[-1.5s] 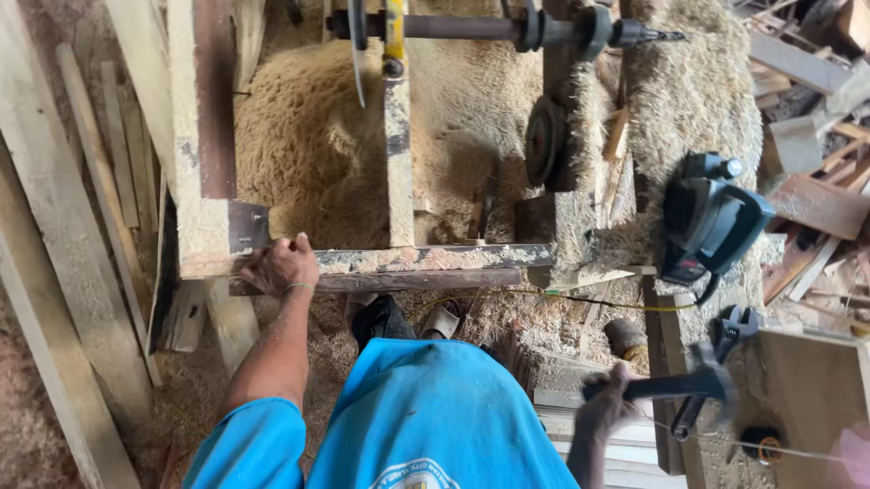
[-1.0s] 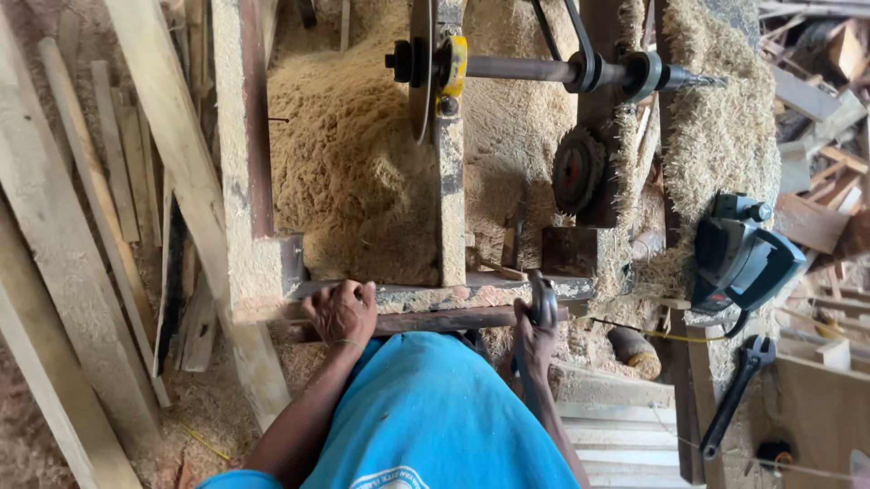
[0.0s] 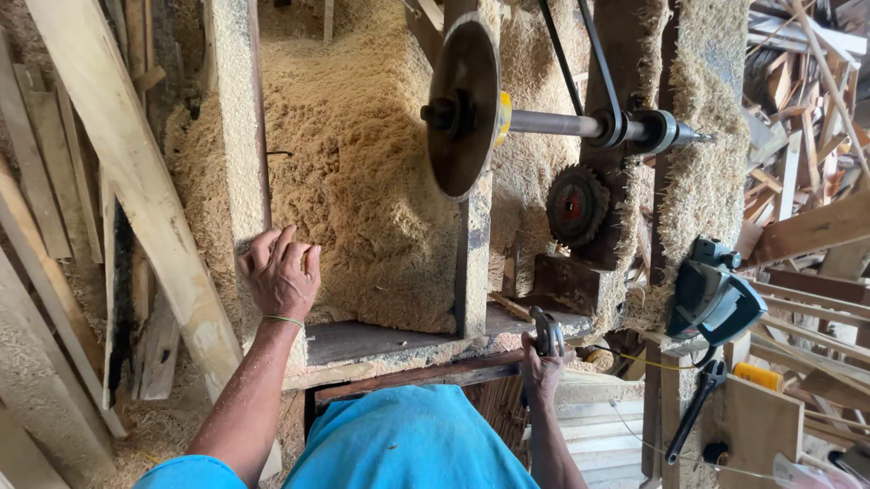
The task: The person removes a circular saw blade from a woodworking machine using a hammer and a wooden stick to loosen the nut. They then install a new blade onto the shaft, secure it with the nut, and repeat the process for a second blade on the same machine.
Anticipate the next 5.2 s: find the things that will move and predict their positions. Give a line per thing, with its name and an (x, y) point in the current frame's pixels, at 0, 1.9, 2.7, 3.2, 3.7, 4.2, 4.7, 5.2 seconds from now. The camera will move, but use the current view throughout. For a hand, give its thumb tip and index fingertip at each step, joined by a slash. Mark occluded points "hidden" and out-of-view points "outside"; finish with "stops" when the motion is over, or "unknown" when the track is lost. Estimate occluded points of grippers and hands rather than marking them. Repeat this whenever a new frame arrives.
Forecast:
claw hammer: (546, 340) (492, 289) (419, 202) (426, 180) (428, 181) (442, 162) (442, 279) (476, 276)
left hand: (318, 246)/(305, 249) (421, 53)/(431, 38) (445, 98)/(449, 99) (460, 85)/(453, 81) (462, 87)/(464, 89) (454, 87)/(451, 96) (413, 250)/(424, 227) (447, 104)/(440, 117)
right hand: (524, 331)/(540, 318) (476, 325)/(484, 314) (408, 237)/(402, 241) (413, 197)/(407, 228) (412, 209)/(401, 227) (414, 191)/(405, 205) (436, 310)/(442, 327) (462, 304)/(478, 311)

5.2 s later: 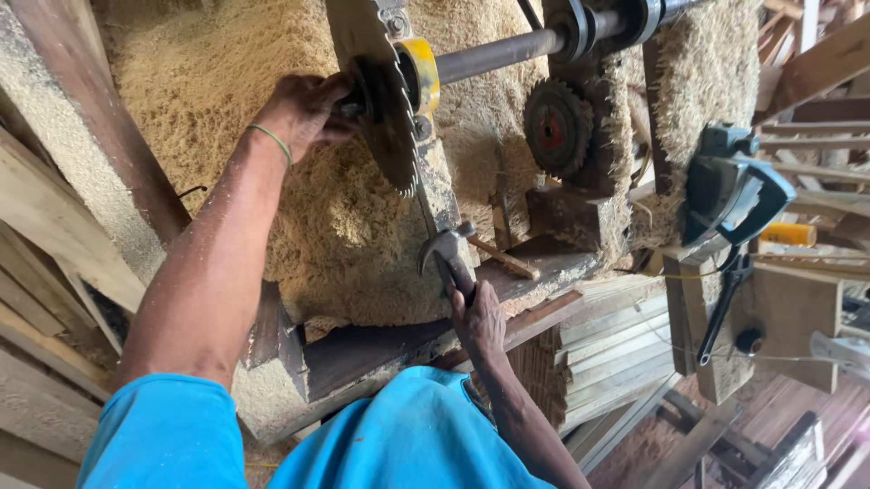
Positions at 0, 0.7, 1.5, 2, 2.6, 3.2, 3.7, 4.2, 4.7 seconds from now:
claw hammer: (457, 266) (467, 252) stops
dark hex nut: (348, 101) (350, 97) (350, 97) (357, 82) (368, 100) (346, 105) (343, 111) (341, 123) (360, 117)
left hand: (356, 84)/(355, 99) (210, 180)/(122, 145) (158, 171)/(58, 172) (158, 176)/(65, 179) (155, 176)/(65, 177) (168, 182)/(80, 182) (205, 163)/(121, 131) (344, 113)/(345, 91) (349, 130)/(333, 82)
right hand: (453, 291)/(473, 292) (393, 252)/(409, 208) (320, 225)/(337, 198) (344, 105)/(355, 59) (318, 186)/(332, 175) (337, 115)/(355, 61) (353, 248)/(368, 246) (433, 262)/(497, 223) (437, 267)/(465, 238)

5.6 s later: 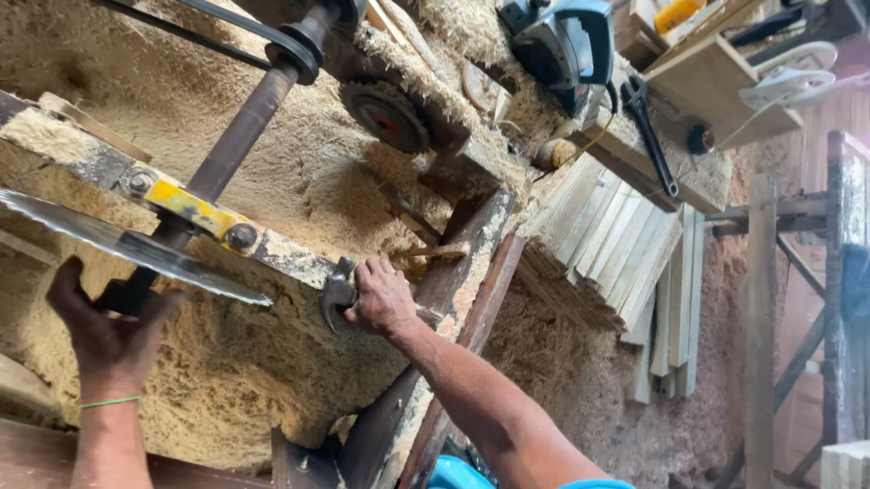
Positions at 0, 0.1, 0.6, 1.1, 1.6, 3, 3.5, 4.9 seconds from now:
dark hex nut: (125, 296) (130, 298) (106, 291) (101, 293) (111, 294) hidden hidden outside
round metal flange washer: (152, 254) (152, 254) (152, 254) (152, 254) (152, 254) (152, 254) (152, 254) outside
left hand: (148, 300)/(102, 265) (102, 274)/(149, 268) (146, 279)/(127, 269) (143, 294)/(127, 277) (165, 299)/(128, 271) unknown
right hand: (349, 312)/(364, 273) (349, 312)/(364, 274) (349, 312)/(361, 269) (349, 310)/(362, 269) (349, 308)/(361, 268) (349, 301)/(358, 263) (350, 297)/(355, 259) (357, 304)/(370, 252)

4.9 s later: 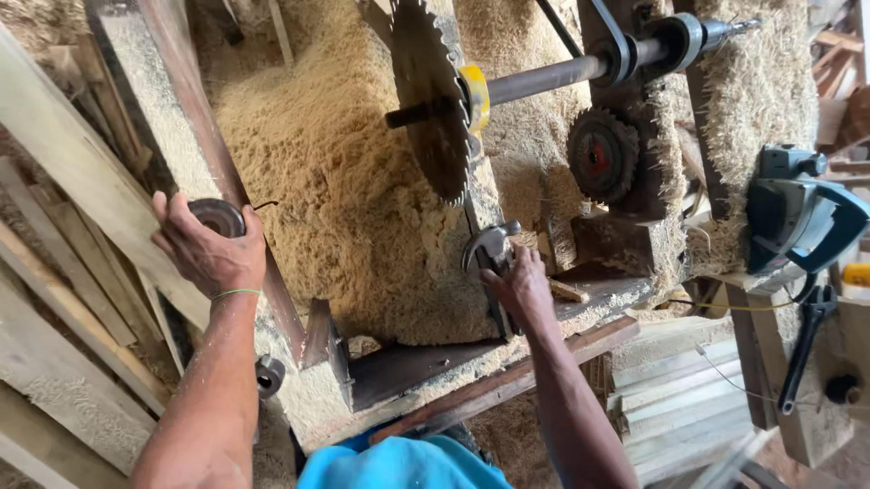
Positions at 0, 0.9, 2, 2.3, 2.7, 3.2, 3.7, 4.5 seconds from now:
large circular saw blade: (431, 103) (391, 106) (555, 401) (579, 449) (561, 443) (542, 434) (533, 429) (527, 428)
left hand: (246, 210)/(178, 189) (261, 210)/(181, 189) (419, 118)/(414, 103) (423, 125)/(416, 103) (423, 130)/(415, 109) (422, 123)/(415, 109) (406, 132)/(403, 110) (449, 64)/(454, 45)
right hand: (480, 270)/(518, 242) (439, 106)/(435, 119) (619, 474)/(603, 445) outside outside outside/(576, 479) outside/(562, 474) outside/(548, 468)

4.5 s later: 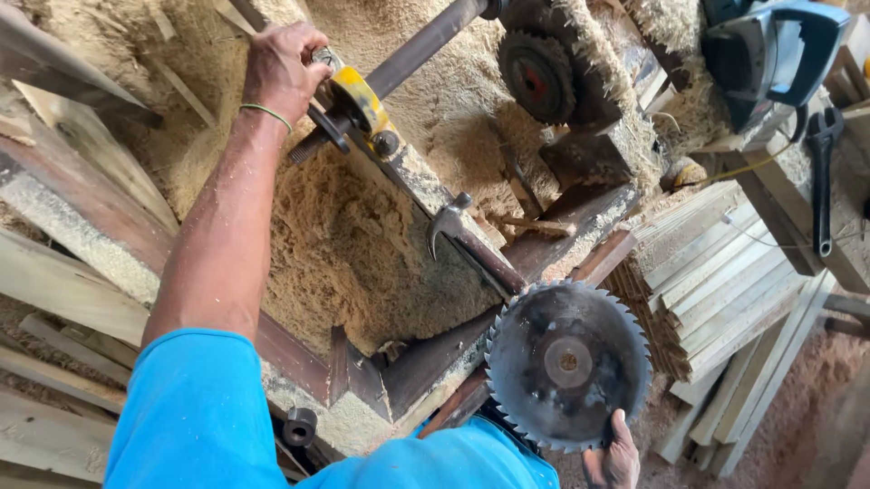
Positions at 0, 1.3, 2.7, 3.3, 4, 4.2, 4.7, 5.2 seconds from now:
large circular saw blade: (568, 364) (558, 360) (528, 139) (520, 153) stops
small saw blades with red centre: (536, 77) (536, 77) (536, 77) (536, 77) (533, 68) (528, 65) (508, 139) (535, 72)
left hand: (328, 64)/(323, 43) (398, 156)/(378, 138) (494, 321)/(481, 322) stops
right hand: (620, 410)/(602, 392) (605, 406)/(590, 390) (516, 185)/(513, 166) (551, 108)/(555, 90) (543, 78)/(551, 66) (537, 72)/(536, 82) (523, 137)/(524, 132) (546, 82)/(549, 76)

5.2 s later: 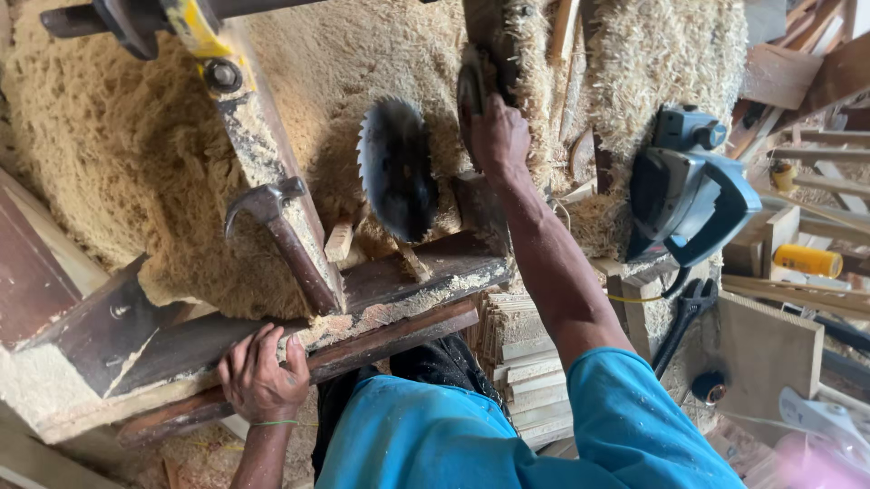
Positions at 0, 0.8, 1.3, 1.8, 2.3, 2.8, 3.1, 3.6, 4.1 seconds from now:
large circular saw blade: (397, 170) (410, 140) (643, 119) (653, 100) (642, 111) stops
long flat wooden stick: (416, 197) (416, 197) (416, 197) (416, 197) (416, 197) (360, 126) (326, 119) stops
left hand: (292, 338)/(279, 330) (294, 337)/(282, 331) (289, 306)/(277, 299) (290, 338)/(279, 325) (306, 207)/(249, 208) (311, 212)/(253, 208) (309, 222)/(255, 216) (312, 224)/(258, 223) (312, 226)/(255, 228)
right hand: (482, 112)/(488, 109) (400, 176)/(408, 178) (751, 171)/(743, 160) (669, 196)/(651, 192) (402, 164)/(413, 164) (331, 143)/(352, 140) (395, 109)/(410, 134) (381, 157)/(393, 175) (400, 88)/(413, 100)

